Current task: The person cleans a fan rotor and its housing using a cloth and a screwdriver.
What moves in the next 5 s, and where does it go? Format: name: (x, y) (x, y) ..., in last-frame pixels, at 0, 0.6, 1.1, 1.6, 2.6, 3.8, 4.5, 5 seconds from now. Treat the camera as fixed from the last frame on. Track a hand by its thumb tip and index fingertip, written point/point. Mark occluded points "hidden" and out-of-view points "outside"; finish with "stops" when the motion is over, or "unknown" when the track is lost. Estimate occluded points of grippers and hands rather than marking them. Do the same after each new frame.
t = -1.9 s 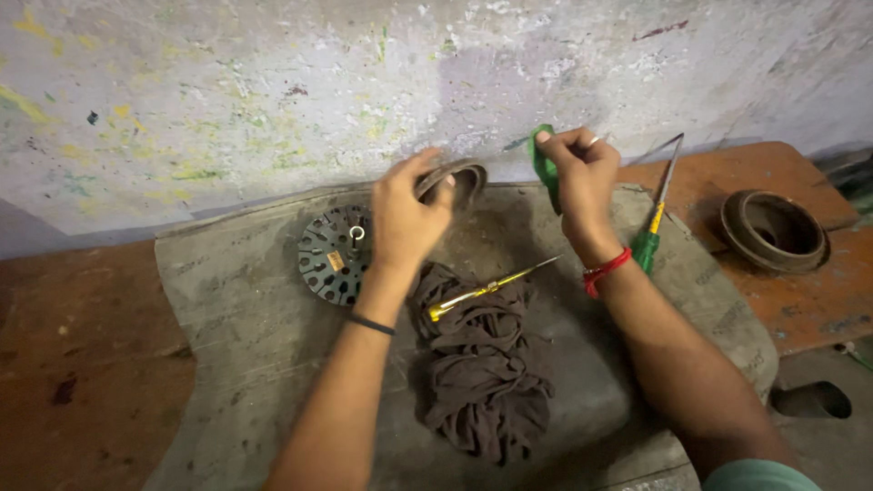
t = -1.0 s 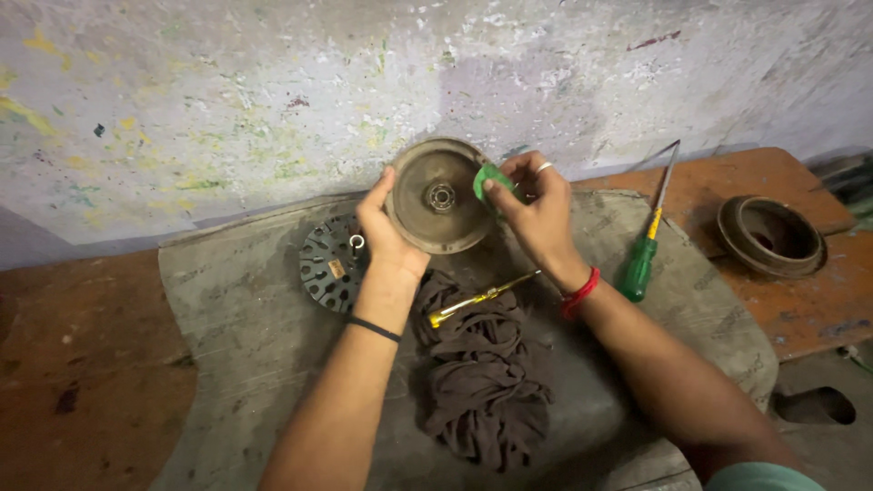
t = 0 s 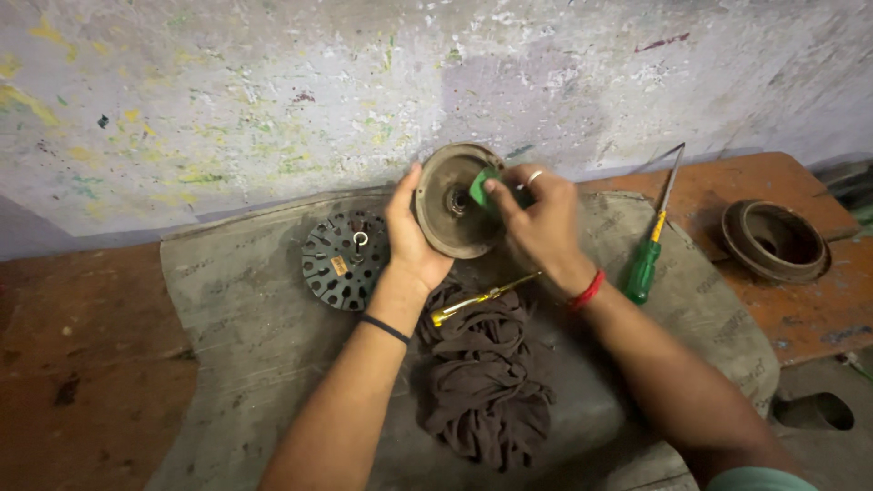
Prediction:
round metal fan housing cover: (461, 200) (473, 205) (457, 203) (451, 198) (466, 198) (440, 202) (434, 199) (433, 197)
green-backed sandpaper piece: (484, 188) (474, 230) (476, 233) (445, 224) hidden hidden (430, 238) (421, 228)
left hand: (411, 167)/(457, 160) (427, 174)/(466, 175) (411, 174)/(453, 168) (396, 169)/(442, 165) (408, 173)/(445, 170) (394, 176)/(431, 170) (386, 175)/(418, 168) (383, 174)/(419, 164)
right hand: (490, 181)/(502, 177) (455, 224)/(470, 207) (472, 216)/(494, 200) (440, 249)/(447, 211) (444, 229)/(433, 202) (467, 247)/(443, 231) (455, 253)/(433, 239) (457, 241)/(437, 223)

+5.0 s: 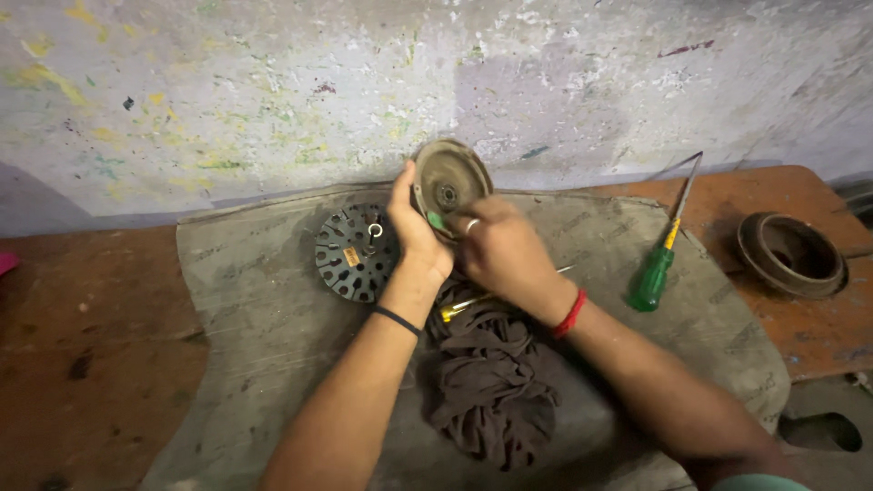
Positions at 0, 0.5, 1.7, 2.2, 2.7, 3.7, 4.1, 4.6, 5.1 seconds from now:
round metal fan housing cover: (452, 191) (454, 196) (465, 193) (461, 197) (460, 199) (462, 195) (473, 200) stops
green-backed sandpaper piece: (438, 221) (435, 221) (462, 195) (461, 210) (474, 198) (502, 170) (459, 186) (462, 195) (490, 176)
left hand: (403, 165)/(438, 157) (405, 169)/(444, 163) (418, 171)/(450, 167) (418, 171)/(448, 167) (416, 169)/(448, 167) (418, 167)/(451, 160) (436, 169)/(466, 165) (439, 169)/(474, 166) (431, 169)/(469, 166)
right hand: (474, 235)/(454, 217) (472, 237)/(457, 224) (459, 220)/(459, 217) (466, 226)/(467, 226) (481, 235)/(478, 230) (512, 182)/(506, 168) (486, 205)/(470, 183) (501, 210)/(471, 185) (503, 197)/(493, 178)

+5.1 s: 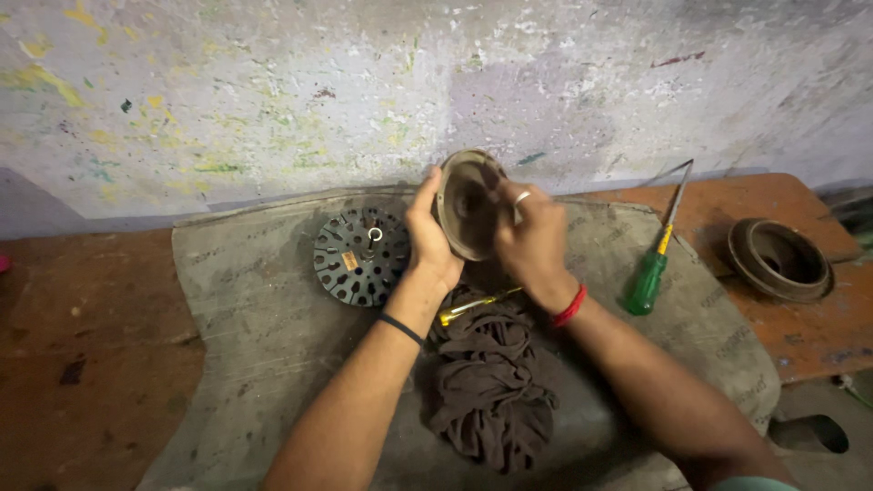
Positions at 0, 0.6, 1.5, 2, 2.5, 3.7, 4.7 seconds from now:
round metal fan housing cover: (471, 205) (470, 201) (469, 206) (469, 206) (466, 207) (457, 199) (448, 189)
green-backed sandpaper piece: (490, 180) (472, 173) (463, 183) (451, 218) (451, 218) (556, 166) (570, 298)
dark brown cloth: (490, 379) (490, 379) (490, 379) (490, 379) (490, 379) (490, 379) (502, 347)
left hand: (431, 172)/(468, 170) (430, 171)/(468, 169) (434, 169)/(474, 166) (427, 173)/(461, 178) (425, 170)/(462, 177) (411, 167)/(444, 162) (401, 161)/(432, 153)
right hand: (503, 201)/(493, 183) (491, 204)/(466, 182) (487, 208)/(463, 188) (484, 220)/(453, 198) (479, 215)/(456, 201) (558, 185)/(555, 189) (524, 291)/(537, 286)

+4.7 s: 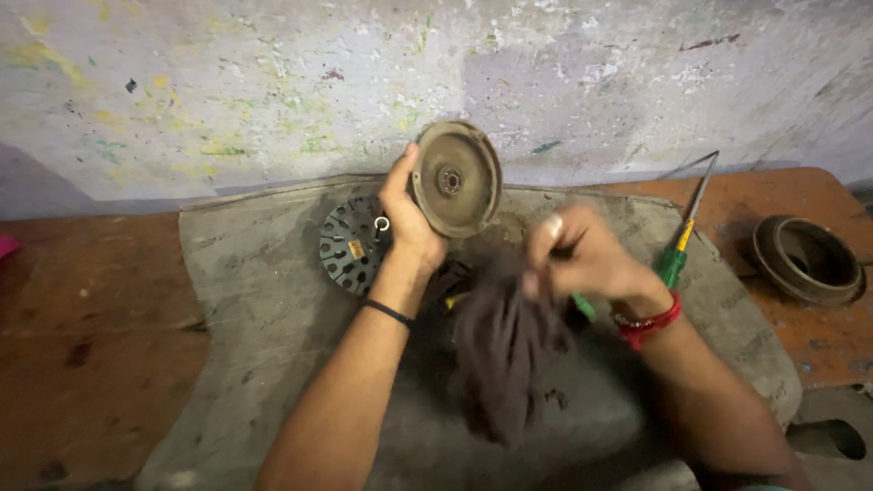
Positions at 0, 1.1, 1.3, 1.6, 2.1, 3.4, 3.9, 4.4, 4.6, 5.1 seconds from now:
round metal fan housing cover: (456, 179) (481, 175) (492, 183) (469, 178) (484, 173) (474, 189) (466, 180) (466, 183) (474, 187) (459, 185)
dark brown cloth: (506, 341) (485, 256) (490, 258) (497, 230) (486, 255) (491, 273) (555, 213) (481, 222) (469, 234) (502, 220)
left hand: (408, 148)/(440, 142) (472, 169)/(484, 145) (468, 169)/(494, 151) (447, 158)/(482, 146) (472, 169)/(493, 144) (433, 161)/(459, 159) (402, 150)/(450, 135) (427, 159)/(453, 153) (435, 166)/(451, 163) (420, 158)/(460, 147)
right hand: (531, 284)/(544, 279) (488, 219)/(500, 207) (495, 213)/(505, 230) (509, 191)/(523, 176) (484, 206)/(482, 180) (489, 219)/(487, 224) (609, 152)/(590, 147) (466, 220)/(482, 179) (478, 229)/(490, 218) (518, 185)/(511, 184)

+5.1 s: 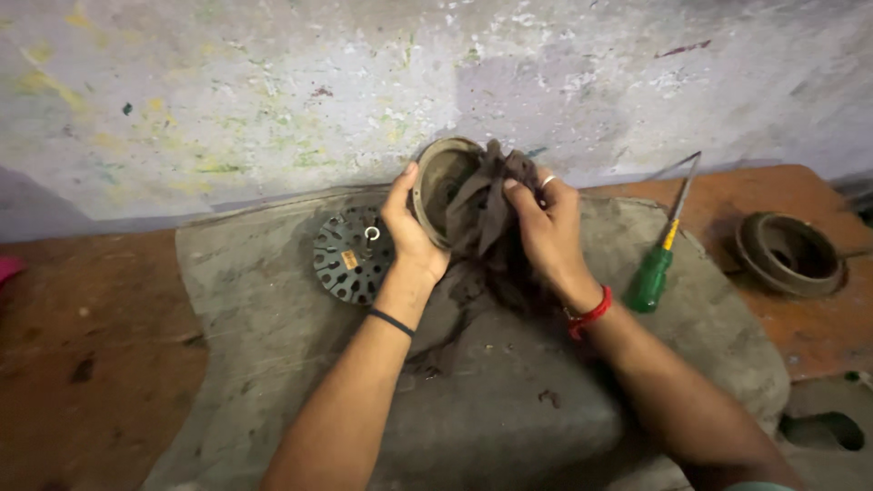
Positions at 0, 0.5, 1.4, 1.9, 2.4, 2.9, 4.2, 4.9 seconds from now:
round metal fan housing cover: (449, 192) (470, 187) (456, 189) (451, 183) (453, 187) (443, 188) (472, 179) (495, 210)
dark brown cloth: (494, 225) (473, 252) (470, 231) (478, 247) (461, 240) (469, 227) (547, 202) (539, 258)
left hand: (409, 167)/(449, 156) (438, 173)/(464, 167) (429, 171)/(454, 157) (408, 170)/(435, 159) (407, 169)/(432, 165) (409, 166)/(438, 156) (455, 181)/(488, 169) (456, 155)/(526, 195)
right hand: (507, 191)/(500, 190) (468, 229)/(449, 188) (462, 227)/(463, 174) (481, 215)/(478, 177) (467, 252)/(439, 213) (483, 238)/(464, 192) (593, 154)/(579, 146) (552, 157)/(531, 171)

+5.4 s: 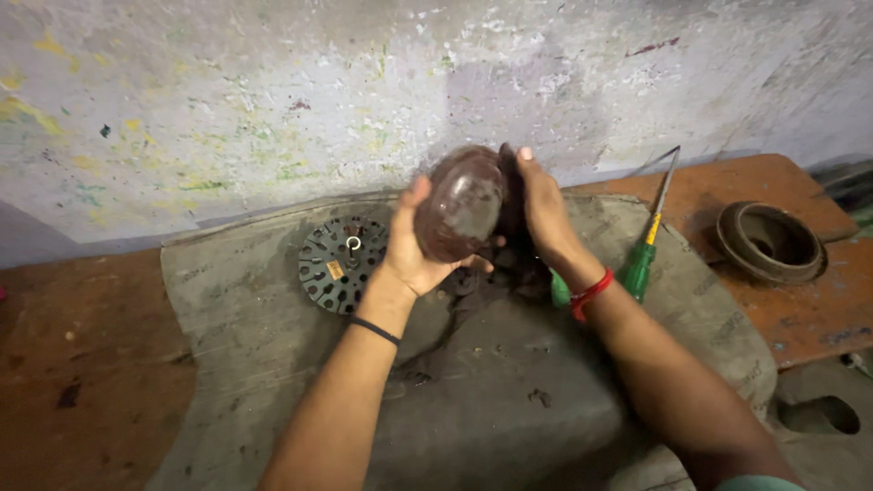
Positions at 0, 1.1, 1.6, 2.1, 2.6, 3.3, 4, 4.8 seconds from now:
round metal fan housing cover: (461, 205) (450, 188) (448, 196) (455, 207) (457, 220) (480, 205) (470, 193) (468, 211)
dark brown cloth: (516, 239) (462, 236) (501, 219) (488, 225) (483, 215) (505, 234) (481, 272) (513, 271)
left hand: (419, 182)/(488, 181) (405, 177)/(458, 172) (405, 176)/(471, 177) (428, 181)/(473, 180) (444, 199)/(481, 205) (455, 206)/(487, 201) (409, 158)/(407, 153) (417, 168)/(464, 172)
right hand: (521, 158)/(496, 180) (459, 233)/(446, 204) (518, 180)/(509, 150) (500, 193)/(486, 157) (495, 195)/(485, 184) (507, 164)/(489, 151) (531, 165)/(500, 162) (526, 160)/(532, 170)

